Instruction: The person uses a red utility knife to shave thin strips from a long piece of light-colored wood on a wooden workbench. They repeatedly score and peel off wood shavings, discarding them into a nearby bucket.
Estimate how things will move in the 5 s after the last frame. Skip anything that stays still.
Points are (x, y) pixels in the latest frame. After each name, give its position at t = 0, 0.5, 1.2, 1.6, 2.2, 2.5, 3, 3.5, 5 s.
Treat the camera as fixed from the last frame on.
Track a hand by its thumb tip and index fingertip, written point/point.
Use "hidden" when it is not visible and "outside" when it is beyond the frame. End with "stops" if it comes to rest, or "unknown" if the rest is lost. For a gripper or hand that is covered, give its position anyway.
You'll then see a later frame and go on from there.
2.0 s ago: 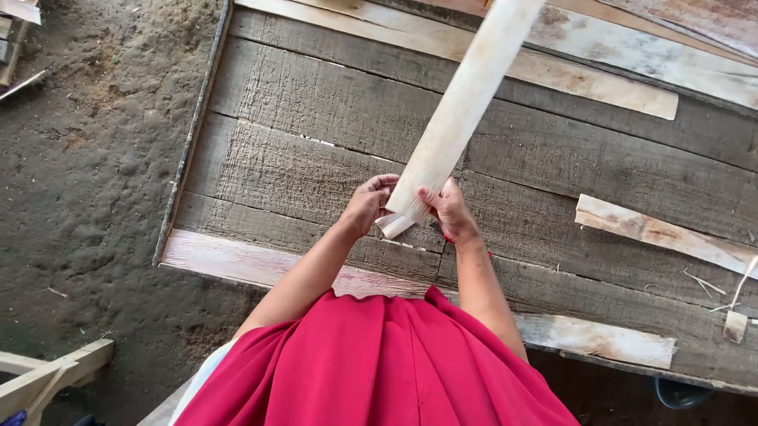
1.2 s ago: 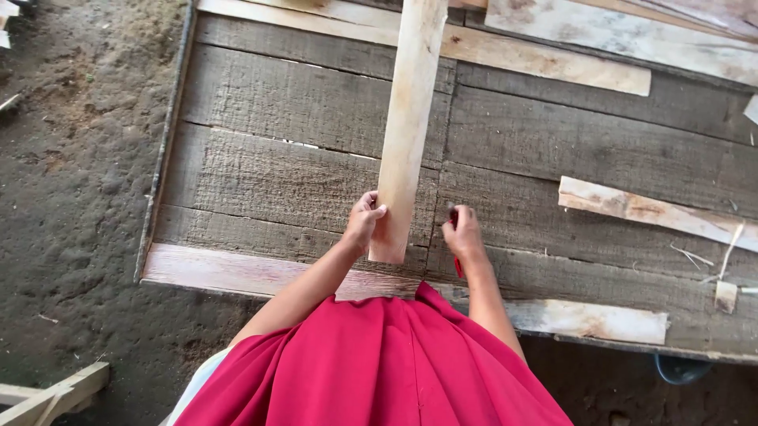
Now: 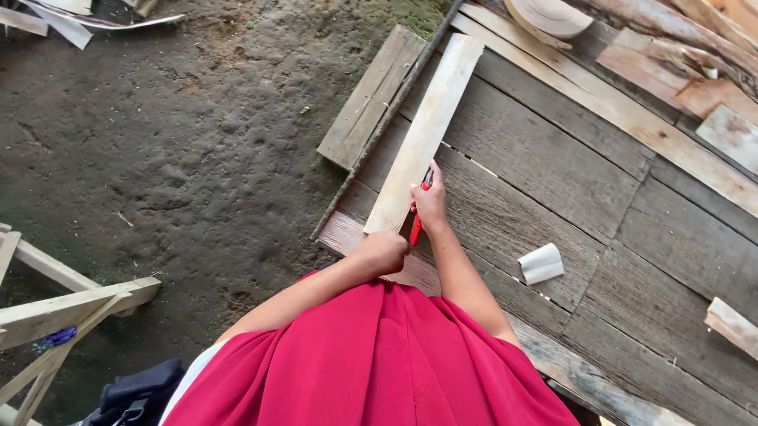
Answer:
red utility knife: (419, 213) (412, 205) (410, 214) (401, 212) (392, 216) (385, 217) (401, 176) (406, 162) (364, 185)
short wide pale veneer strip: (425, 134) (412, 127) stops
left hand: (397, 258)/(401, 259) (383, 261)/(388, 257) (380, 270)/(386, 252) (375, 269)/(383, 246) (370, 267)/(382, 247) (369, 264)/(378, 245) (374, 269)/(383, 246) (373, 269)/(383, 248) (368, 261)/(380, 237)
right hand: (413, 187)/(429, 162) (400, 180)/(413, 162) (380, 199)/(390, 194) (379, 207)/(376, 199) (356, 217)/(370, 191) (352, 216)/(364, 181) (387, 181)/(414, 159) (389, 170)/(408, 151) (356, 203)/(373, 168)

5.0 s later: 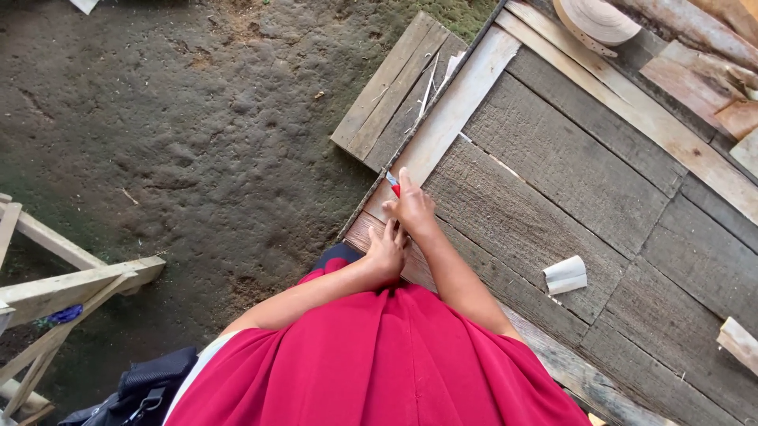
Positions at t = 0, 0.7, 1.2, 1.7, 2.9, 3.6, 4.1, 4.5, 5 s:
red utility knife: (397, 189) (469, 220) (589, 312) (576, 299) outside outside outside outside outside
curled pale veneer offcut: (565, 275) (565, 275) (561, 273) (558, 285) outside outside outside outside outside
left hand: (394, 265)/(406, 241) (448, 272)/(451, 255) (516, 311)/(515, 297) (544, 342)/(546, 330) outside outside outside outside outside
right hand: (385, 206)/(403, 171) (466, 227)/(471, 221) (574, 289)/(572, 257) (562, 305)/(568, 301) outside outside outside outside outside

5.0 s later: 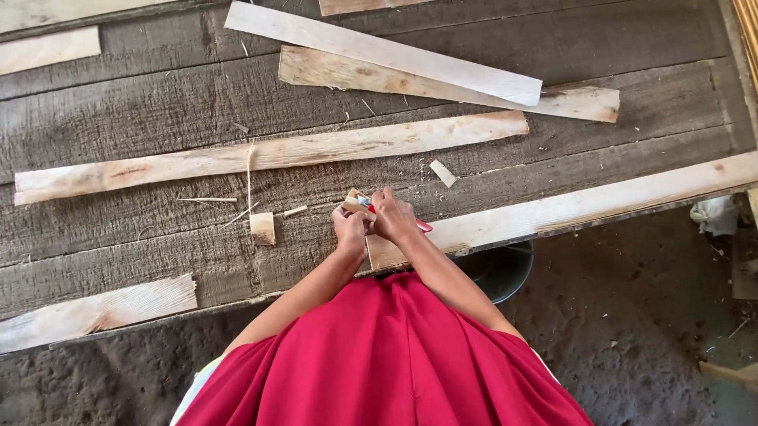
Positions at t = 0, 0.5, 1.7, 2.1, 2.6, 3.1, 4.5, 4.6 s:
red utility knife: (396, 217) (453, 183) (319, 219) (321, 219) (295, 207) (361, 215) (431, 156) (425, 149)
curled pale veneer offcut: (358, 207) (432, 164) (279, 216) (284, 214) (278, 204) (344, 204) hidden hidden
tan folded veneer offcut: (356, 199) (434, 158) (281, 211) (285, 209) (279, 213) hidden hidden hidden
left hand: (365, 214)/(347, 205) (413, 214)/(407, 194) (265, 237)/(256, 218) (267, 235)/(261, 223) (284, 228)/(277, 215) (358, 215)/(353, 212) (427, 178)/(425, 168) (422, 173)/(424, 163)
right hand: (369, 222)/(378, 207) (442, 184)/(448, 177) (301, 226)/(301, 216) (305, 223)/(304, 214) (279, 237)/(290, 220) (356, 233)/(358, 224) (431, 163)/(433, 159) (427, 155)/(427, 152)

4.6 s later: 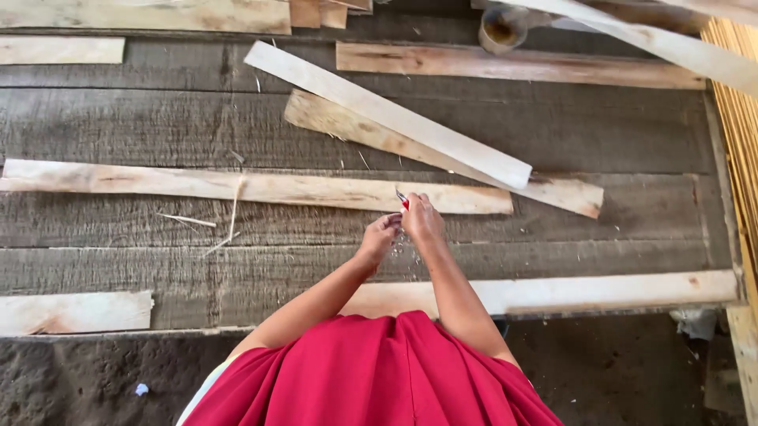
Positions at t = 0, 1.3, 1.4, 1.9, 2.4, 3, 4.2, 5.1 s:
red utility knife: (405, 204) (440, 143) (433, 152) (457, 205) (553, 272) (558, 278) (599, 260) (595, 243)
long smooth pale veneer strip: (388, 115) (334, 112) (331, 120) (364, 130) (398, 176) (445, 152) (430, 246) (426, 256)
left hand: (398, 226)/(402, 217) (402, 158)/(391, 148) (392, 162)/(389, 156) (415, 208)/(413, 198) (440, 237)/(437, 227) (488, 242)/(465, 207) (559, 253)/(552, 225) (554, 263)/(558, 236)
right hand: (406, 210)/(407, 207) (426, 149)/(423, 141) (420, 156)/(417, 148) (448, 213)/(443, 207) (540, 279)/(532, 271) (545, 282)/(540, 273) (592, 244)/(593, 237) (595, 248)/(595, 247)

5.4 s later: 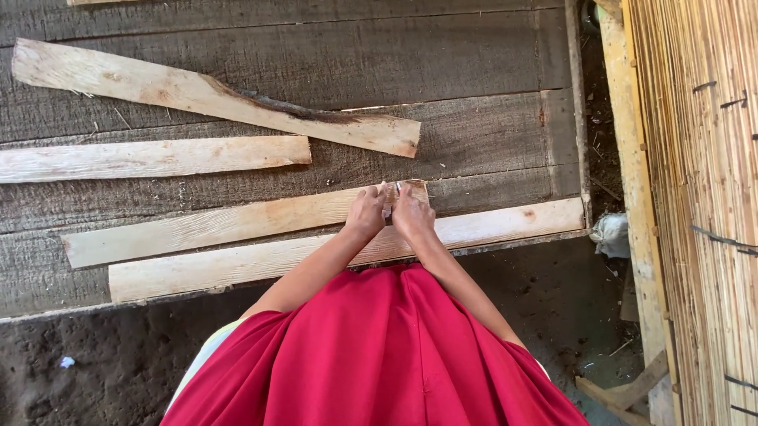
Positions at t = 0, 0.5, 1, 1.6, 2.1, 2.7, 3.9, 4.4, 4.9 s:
red utility knife: (399, 192) (401, 209) (403, 225) (401, 192) (402, 193) (406, 224) (398, 190) (398, 198) (404, 218)
right hand: (397, 203)/(402, 200) (404, 222)/(404, 219) (404, 236)/(406, 233) (399, 201)/(405, 199) (397, 206)/(403, 201) (407, 239)/(408, 234) (400, 197)/(404, 194) (403, 210)/(404, 209) (406, 233)/(407, 228)

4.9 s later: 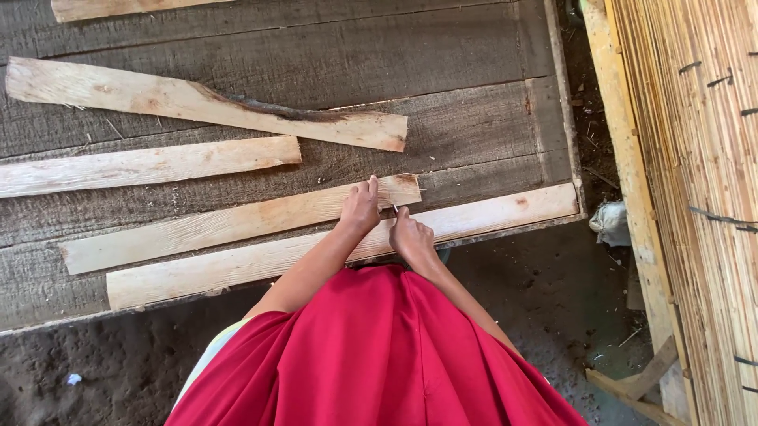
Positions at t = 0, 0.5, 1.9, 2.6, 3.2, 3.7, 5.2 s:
red utility knife: (396, 212) (400, 190) (396, 210) (437, 176) (458, 178) stops
long smooth pale veneer strip: (242, 221) (242, 224) (243, 223) (242, 226) (255, 223) stops
left hand: (379, 212)/(372, 178) (378, 211)/(373, 181) (380, 215)/(372, 181) (375, 208)/(374, 183) (402, 183)/(399, 178) (396, 186)/(391, 179) (392, 182)/(385, 179)
right hand: (400, 227)/(400, 223) (400, 203)/(405, 201) (399, 226)/(401, 222) (436, 182)/(442, 182) (415, 173)/(413, 173) (403, 188)/(412, 177) (403, 182)/(404, 182)

